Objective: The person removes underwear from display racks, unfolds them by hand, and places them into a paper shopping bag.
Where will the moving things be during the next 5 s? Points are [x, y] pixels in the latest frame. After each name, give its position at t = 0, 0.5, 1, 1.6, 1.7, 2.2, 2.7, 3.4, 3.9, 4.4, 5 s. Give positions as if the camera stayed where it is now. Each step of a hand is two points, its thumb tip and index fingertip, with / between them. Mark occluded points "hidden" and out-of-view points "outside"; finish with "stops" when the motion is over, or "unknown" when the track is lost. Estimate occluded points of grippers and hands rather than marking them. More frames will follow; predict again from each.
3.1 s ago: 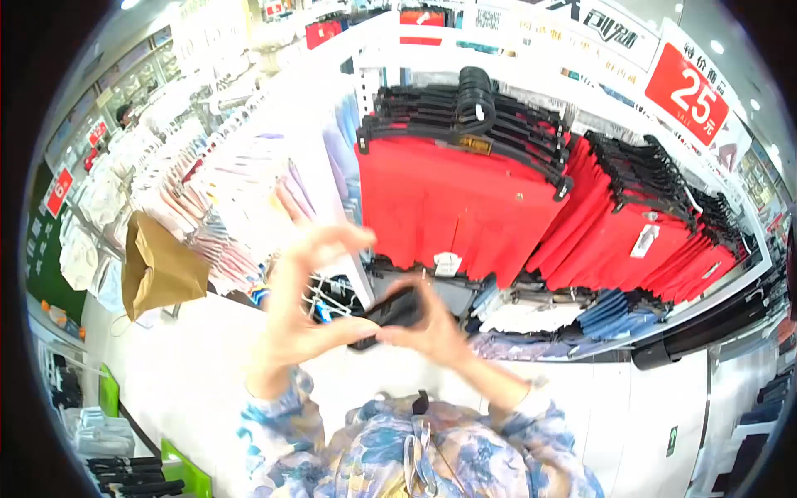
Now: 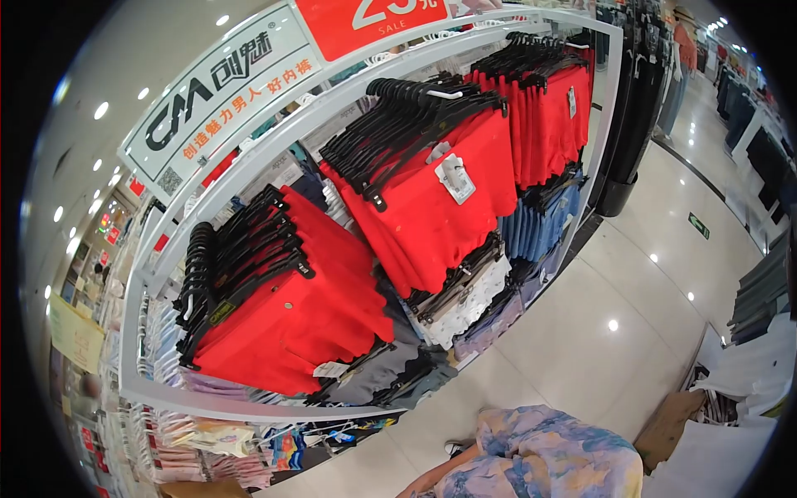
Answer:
left hand: [343, 447]/[340, 433] [349, 432]/[348, 418] [363, 448]/[358, 435] [423, 492]/[420, 489] [419, 495]/[420, 493] [419, 496]/[413, 494] [400, 496]/[399, 493] outside [390, 480]/[396, 478] [325, 419]/[312, 405] [267, 345]/[256, 340]

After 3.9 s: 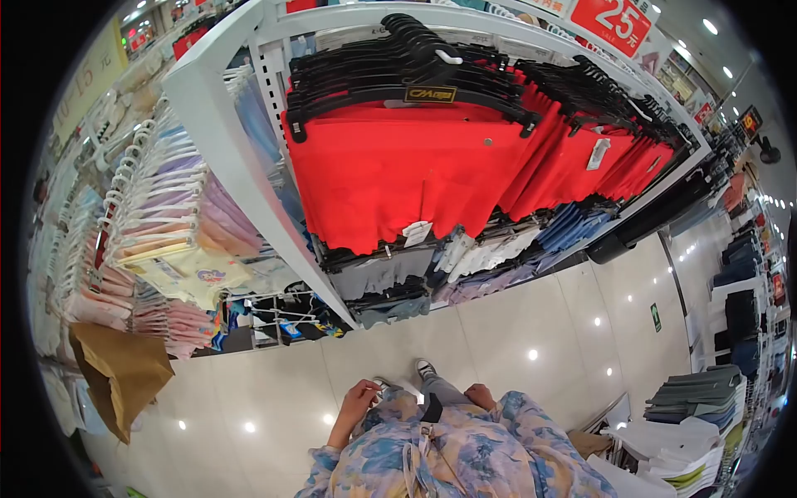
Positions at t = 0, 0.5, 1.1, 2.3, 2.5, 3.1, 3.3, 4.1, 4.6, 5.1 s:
red underwear: [405, 181] [405, 181] [403, 180] [380, 248] [392, 264] [398, 290] [409, 299] [444, 294] [440, 306] [442, 304]
black clip hanger with gold logo: [430, 95] [430, 95] [413, 93] [436, 88] [449, 88] [457, 94] [434, 94] stops
left hand: [372, 391]/[379, 390] [436, 277]/[441, 253] [465, 160]/[468, 147] [392, 203]/[379, 205] [396, 207]/[389, 207] [396, 252]/[387, 268] [395, 266]/[395, 273] [450, 279]/[442, 288] [448, 290]/[443, 280] [448, 311]/[445, 304]
right hand: [464, 393]/[466, 393] [507, 243]/[511, 231] [522, 141]/[519, 138] [458, 159]/[463, 133] [379, 185]/[389, 170] [380, 199]/[385, 189] [412, 270]/[420, 254] [460, 288]/[462, 271] [461, 301]/[458, 285] [462, 313]/[460, 302]

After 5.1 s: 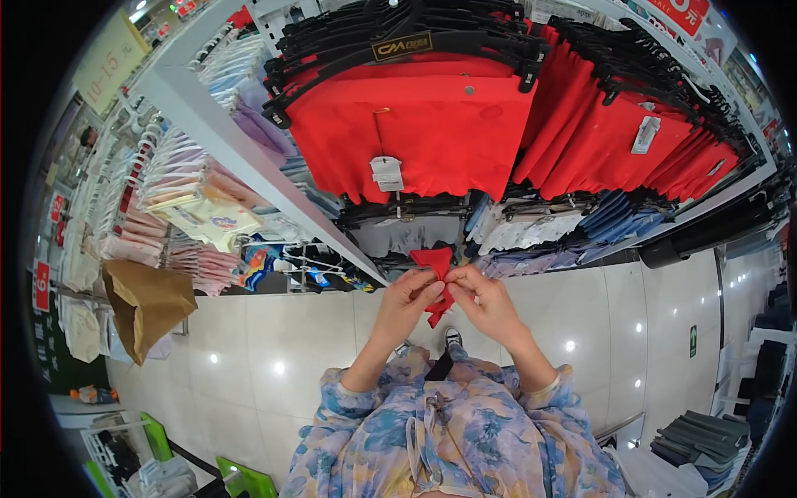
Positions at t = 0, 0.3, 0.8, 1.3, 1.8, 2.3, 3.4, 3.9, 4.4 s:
red underwear: [437, 276] [442, 273] [452, 275] [462, 274] [482, 291] [428, 274] [439, 316] [420, 280] [427, 253]
gray underwear: [405, 234] [405, 234] [405, 234] [405, 234] [405, 234] [405, 234] [405, 234] [405, 234] [434, 217]
left hand: [437, 286]/[438, 278] [440, 281]/[440, 271] [446, 282]/[449, 256] [408, 265]/[427, 245] [463, 284]/[463, 266] [374, 245]/[391, 234] [443, 308]/[440, 292] [420, 265]/[415, 259] [431, 230]/[422, 219]
right hand: [449, 291]/[452, 279] [450, 291]/[454, 274] [460, 283]/[459, 270] [517, 252]/[521, 240] [503, 253]/[503, 240] [481, 281]/[478, 273] [443, 301]/[439, 294] [481, 218]/[477, 211] [453, 227]/[464, 208]

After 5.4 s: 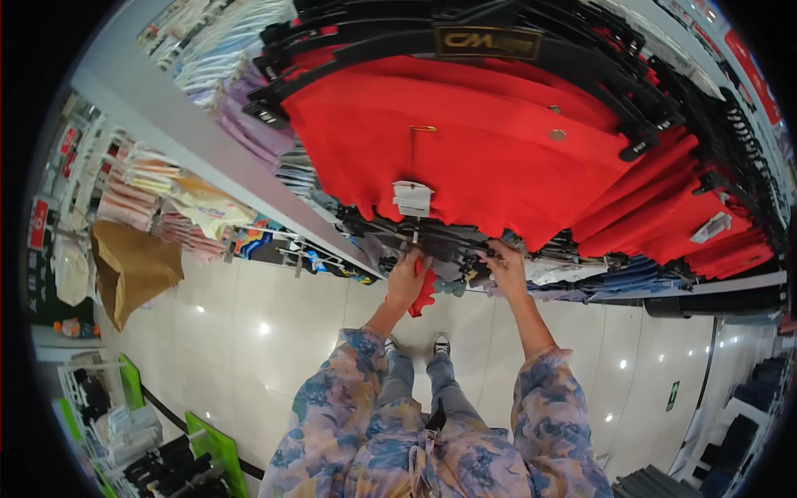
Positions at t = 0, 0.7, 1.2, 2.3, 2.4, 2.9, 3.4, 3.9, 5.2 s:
red underwear: [422, 291] [406, 340] [399, 345] [393, 361] [396, 372] [397, 403] [377, 381] [398, 421] [400, 411]
gray underwear: [446, 258] [399, 291] [403, 302] [370, 295] [377, 316] [423, 368] [422, 370] [422, 393] [406, 384]
black clip hanger: [436, 237] [411, 245] [411, 249] [414, 227] stops
left hand: [427, 260]/[420, 257] [407, 317]/[397, 304] [413, 327]/[401, 303] [392, 331]/[372, 297] [395, 342]/[372, 299] [412, 372]/[399, 329] [424, 399]/[443, 386] [385, 370]/[409, 370] [398, 369]/[401, 344]
right hand: [482, 253]/[485, 243] [401, 273]/[406, 254] [381, 272]/[382, 267] [400, 332]/[394, 300] [402, 347]/[394, 314] [437, 360]/[433, 350] [428, 370]/[436, 342] [435, 400]/[430, 361] [424, 383]/[435, 377]

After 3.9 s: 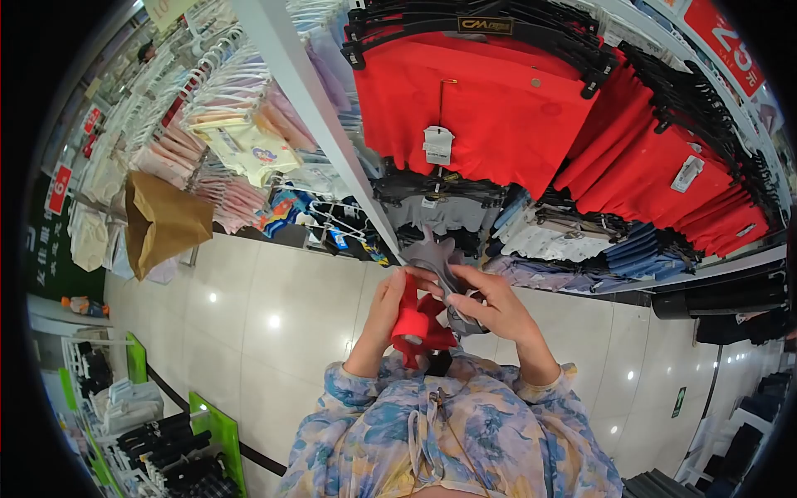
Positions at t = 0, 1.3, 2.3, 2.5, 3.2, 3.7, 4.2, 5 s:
red underwear: [417, 326] [419, 318] [412, 328] [378, 310] [395, 324] [415, 327] [437, 329] [394, 329]
gray underwear: [443, 276] [428, 273] [461, 287] [427, 283] [407, 269] [451, 280] [430, 262] [431, 286]
left hand: [410, 271]/[430, 276] [421, 273]/[425, 253] [448, 298]/[452, 280] [412, 264]/[424, 253] [377, 233]/[401, 232] [438, 285]/[437, 278] [449, 292]/[439, 281] [404, 279]/[416, 270]
right hand: [453, 298]/[449, 269] [443, 285]/[453, 287] [479, 248]/[468, 240] [475, 283]/[460, 268] [428, 313]/[423, 295] [458, 278]/[448, 267] [455, 280]/[448, 264] [467, 302]/[457, 273]

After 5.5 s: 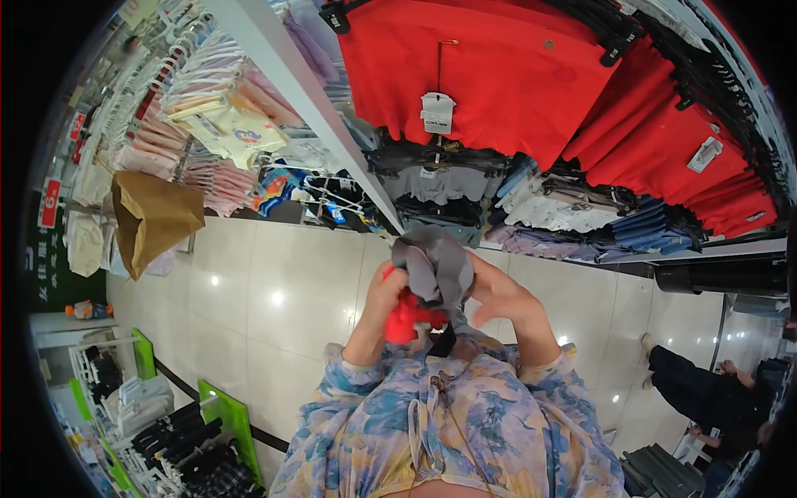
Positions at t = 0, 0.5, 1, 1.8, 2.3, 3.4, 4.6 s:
red underwear: [406, 317] [405, 315] [410, 321] [425, 312] [424, 307] [433, 288] [400, 291]
gray underwear: [436, 266] [438, 261] [462, 264] [452, 263] [450, 259] [461, 232] [472, 259]
left hand: [408, 271]/[420, 267] [405, 282]/[414, 267] [414, 284]/[435, 263] [439, 262]/[443, 260] [435, 250]/[441, 238] [433, 235]/[442, 235] [431, 240]/[437, 247]
right hand: [457, 302]/[439, 261] [494, 242]/[479, 227] [505, 235]/[485, 227] [491, 241]/[472, 216] [463, 256]/[455, 250] [473, 252]/[471, 247] [517, 207]/[507, 205]

